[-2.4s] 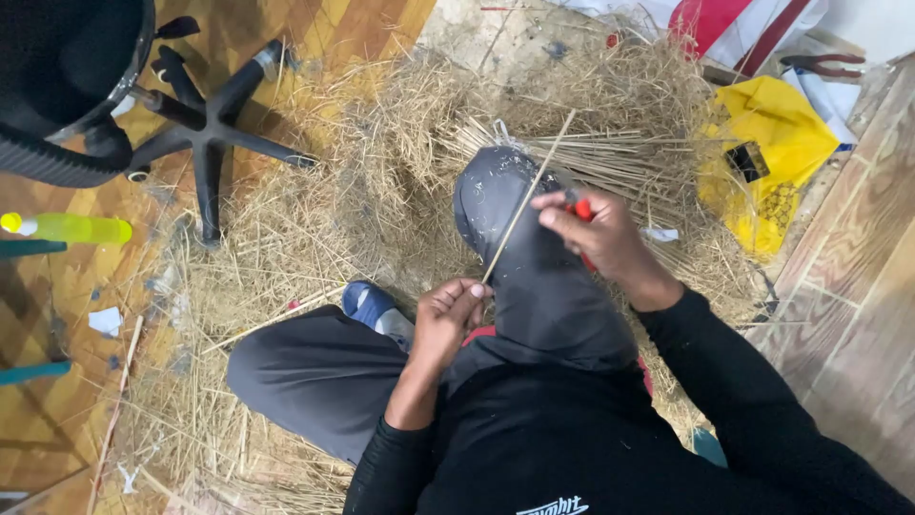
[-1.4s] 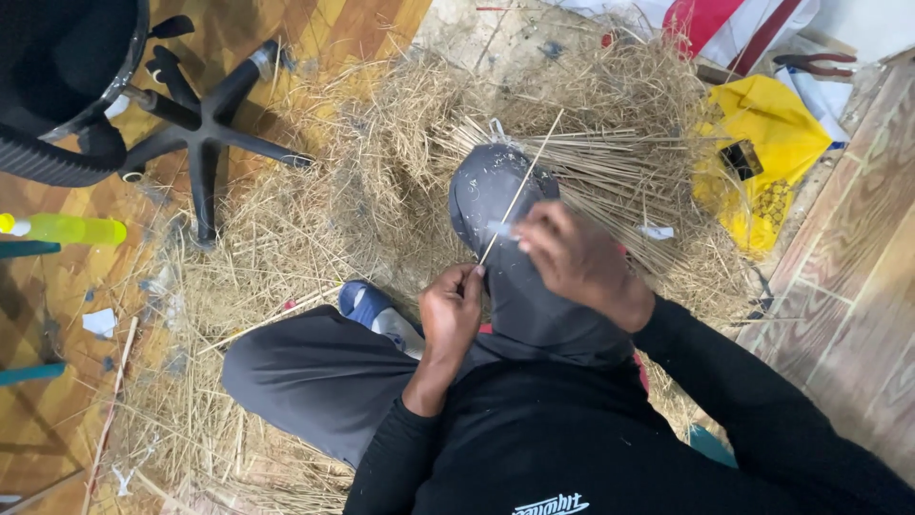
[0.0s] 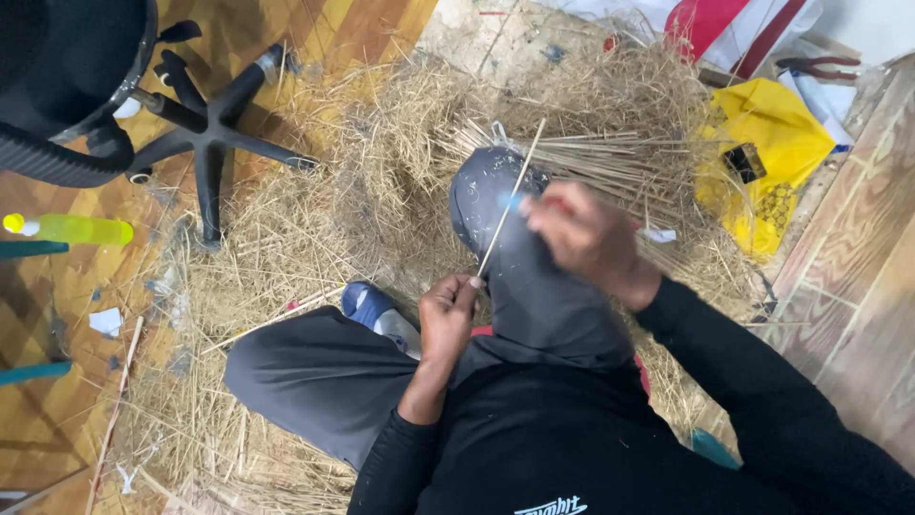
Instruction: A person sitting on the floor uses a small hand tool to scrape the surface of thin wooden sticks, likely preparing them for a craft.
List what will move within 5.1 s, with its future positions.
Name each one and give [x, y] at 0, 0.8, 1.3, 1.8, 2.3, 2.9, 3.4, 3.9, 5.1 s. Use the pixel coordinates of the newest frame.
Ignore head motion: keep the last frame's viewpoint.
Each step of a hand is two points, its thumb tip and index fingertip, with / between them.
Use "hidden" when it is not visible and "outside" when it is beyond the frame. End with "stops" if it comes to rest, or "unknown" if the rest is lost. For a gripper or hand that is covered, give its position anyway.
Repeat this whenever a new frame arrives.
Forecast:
thin wooden stick: [493, 243] [491, 246] [489, 249] [489, 256] [487, 256] [488, 262] [489, 257] [487, 263] [495, 236]
red utility knife: [566, 210] [555, 230] [552, 241] [567, 204] [565, 208] [560, 230] [572, 216] [571, 215] [553, 222]
left hand: [476, 281]/[484, 289] [481, 269]/[486, 275] [479, 271]/[488, 278] [478, 272]/[485, 280] [476, 277]/[483, 286] [477, 279]/[484, 286] [477, 280]/[486, 288] [477, 285]/[485, 293] [469, 301]/[477, 304]
right hand: [532, 216]/[528, 211] [515, 237]/[512, 238] [518, 250]/[510, 248] [528, 212]/[531, 204] [517, 212]/[522, 209] [519, 243]/[525, 246] [536, 222]/[537, 221] [521, 221]/[525, 212] [520, 223]/[510, 209]

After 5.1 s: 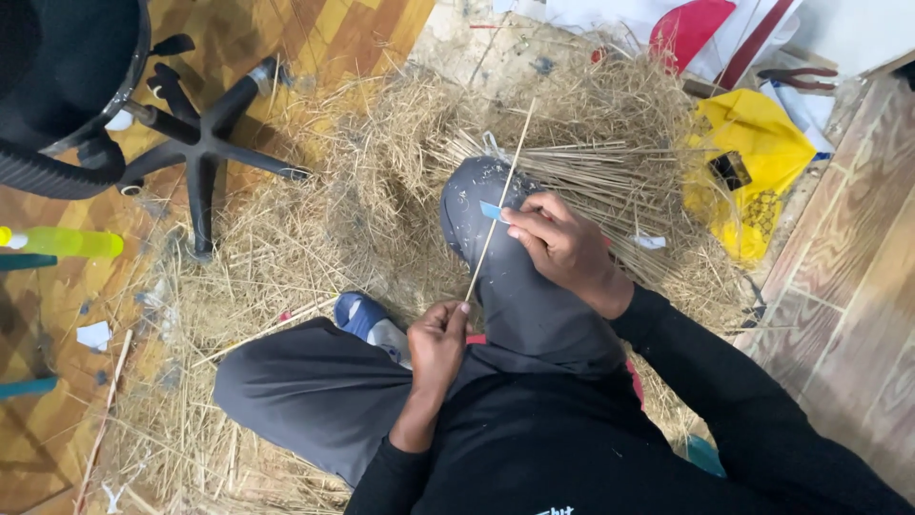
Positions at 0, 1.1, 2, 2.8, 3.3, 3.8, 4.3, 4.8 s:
thin wooden stick: [488, 240] [500, 191] [502, 194] [501, 193] [508, 187] stops
red utility knife: [543, 226] [537, 261] [551, 218] [567, 190] [540, 246] [569, 194] [559, 206] [608, 145]
left hand: [462, 305]/[470, 308] [473, 282]/[485, 291] [472, 284]/[482, 292] [472, 283]/[478, 293] [478, 267]/[475, 279] [473, 270]/[469, 288] [475, 271]/[472, 278] [475, 283]/[476, 293]
right hand: [511, 227]/[501, 213] [504, 277]/[501, 272] [513, 228]/[508, 221] [544, 192]/[536, 187] [507, 258]/[504, 260] [537, 196]/[534, 196] [523, 211]/[524, 209] [593, 141]/[582, 138]

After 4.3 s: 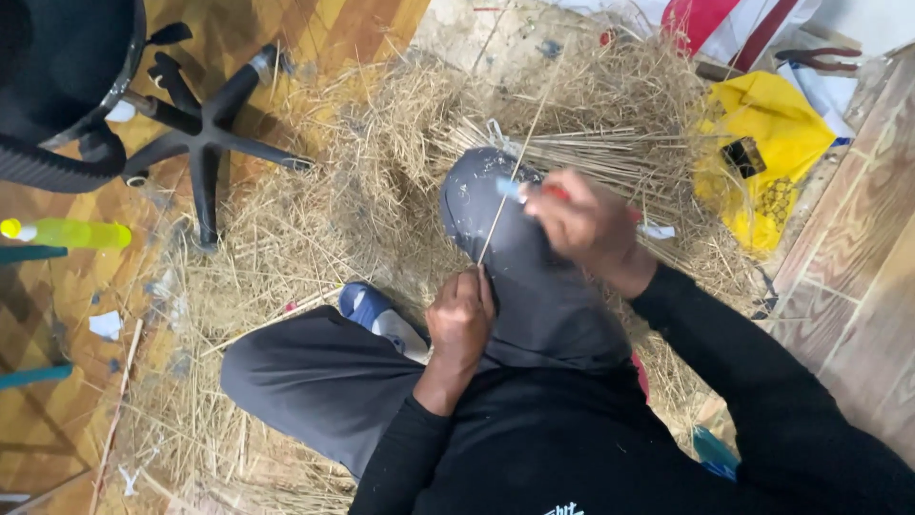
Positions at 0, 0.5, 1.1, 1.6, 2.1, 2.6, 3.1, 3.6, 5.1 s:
thin wooden stick: [510, 182] [510, 179] [504, 190] [507, 189] [441, 263] [558, 220] [548, 120] [537, 142] [536, 151]
red utility knife: [566, 199] [617, 135] [562, 200] [543, 230] [591, 204] [592, 199] [555, 200] [555, 218] [552, 208]
left hand: [480, 265]/[476, 273] [480, 277]/[481, 288] [483, 277]/[485, 284] [482, 284]/[484, 291] [442, 269]/[443, 268] [501, 218]/[503, 192] [503, 238]/[507, 239] [485, 253]/[490, 258] [483, 248]/[485, 263]
right hand: [529, 205]/[530, 202] [602, 132]/[591, 129] [525, 209]/[526, 206] [510, 240]/[508, 244] [558, 194]/[559, 177] [551, 205]/[549, 200] [514, 192]/[519, 187] [520, 228]/[523, 228] [517, 213]/[509, 200]

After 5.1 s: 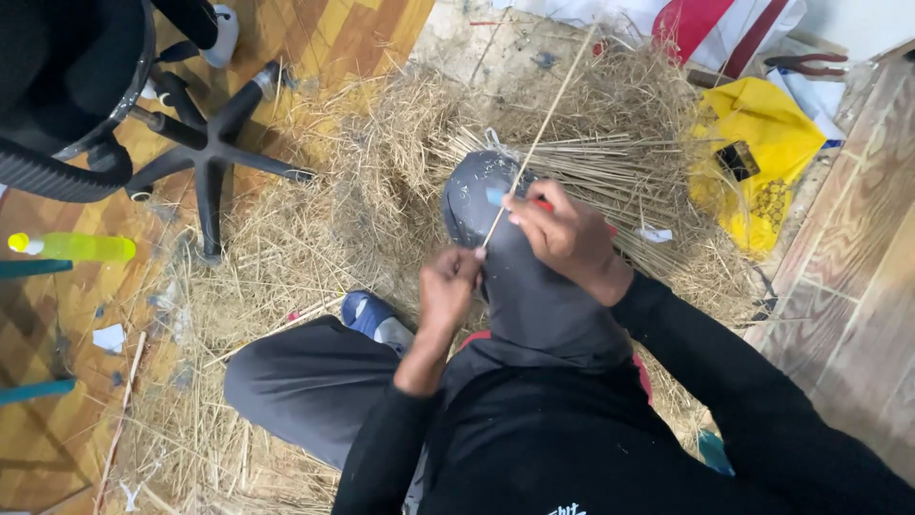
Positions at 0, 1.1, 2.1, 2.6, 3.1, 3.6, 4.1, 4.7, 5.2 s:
thin wooden stick: [530, 154] [515, 136] [519, 147] [513, 145] [525, 145] [525, 152] [513, 166] [550, 157] [513, 184]
red utility knife: [548, 210] [539, 224] [555, 206] [541, 215] [539, 231] [625, 98] [534, 259] [557, 225] [556, 245]
left hand: [480, 251]/[483, 266] [474, 265]/[481, 271] [469, 286]/[474, 296] [467, 289]/[474, 297] [471, 274]/[471, 282] [467, 292]/[467, 292] [467, 297]/[483, 303] [469, 311]/[478, 309] [480, 256]/[478, 259]
right hand: [512, 216]/[504, 203] [502, 234]/[494, 228] [512, 211]/[517, 212] [505, 228]/[502, 224] [504, 240]/[494, 239] [609, 88]/[602, 78] [506, 245]/[496, 235] [526, 207]/[530, 207] [517, 242]/[509, 228]

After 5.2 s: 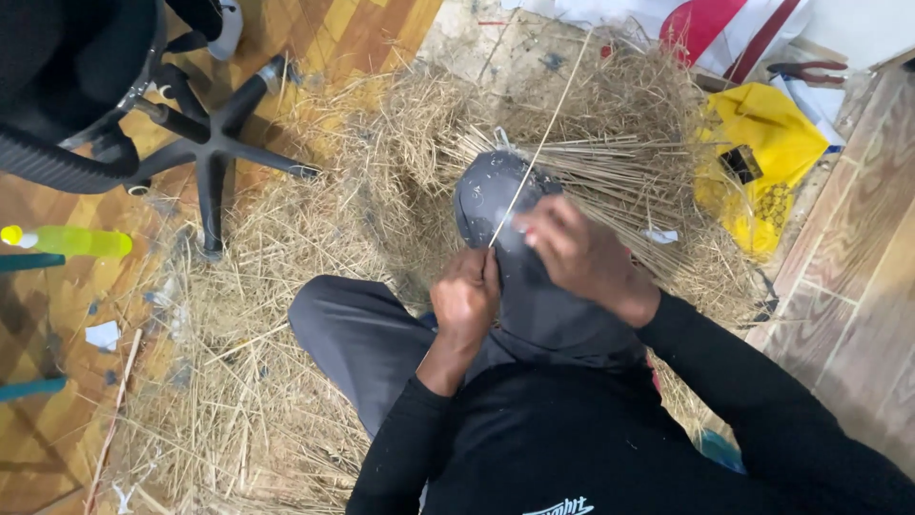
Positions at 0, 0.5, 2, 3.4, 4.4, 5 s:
thin wooden stick: [526, 177] [512, 208] [503, 224] [498, 245] [520, 226] [513, 224]
red utility knife: [569, 237] [572, 201] [572, 206] [577, 195] [576, 189] [577, 180]
left hand: [492, 248]/[490, 251] [488, 257]/[485, 256] [486, 265]/[491, 271] [493, 252]/[498, 258] [500, 269]/[500, 263] [495, 267]/[500, 269]
right hand: [531, 233]/[522, 220] [542, 207]/[530, 197] [543, 209]/[534, 201] [542, 197]/[543, 195] [544, 171]/[547, 179] [547, 169]/[554, 149]

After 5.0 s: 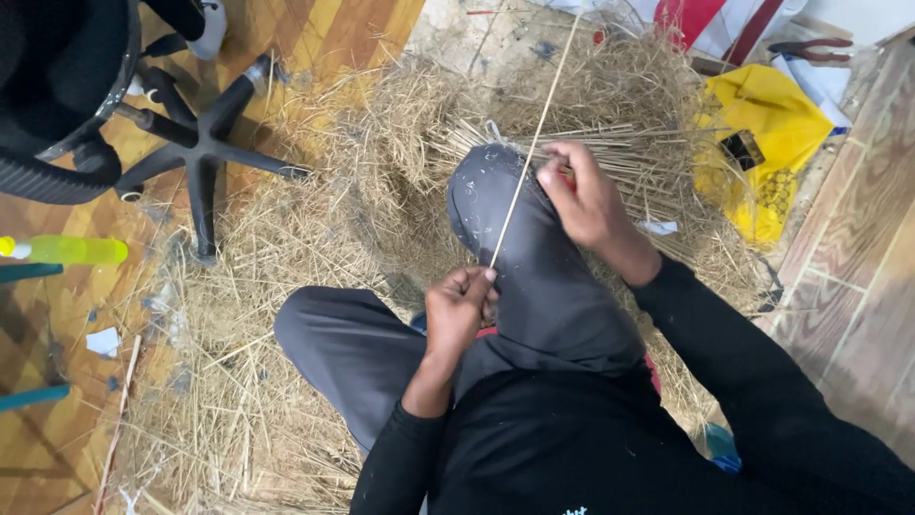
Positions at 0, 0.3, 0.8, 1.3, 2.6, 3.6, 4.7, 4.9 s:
thin wooden stick: [505, 229] [501, 225] [497, 225] [493, 226] [490, 224] [493, 217] [485, 226] [453, 279]
red utility knife: [568, 183] [557, 222] [553, 227] stops
left hand: [488, 274]/[493, 276] [487, 254]/[493, 258] [487, 244]/[493, 260] [490, 234]/[494, 257] [446, 312]/[448, 333] [474, 251]/[475, 259] [484, 238]/[485, 244] [447, 290]/[447, 300]
right hand: [536, 173]/[542, 152] [525, 227]/[509, 212] [517, 231]/[503, 215] [512, 232]/[498, 216] stops

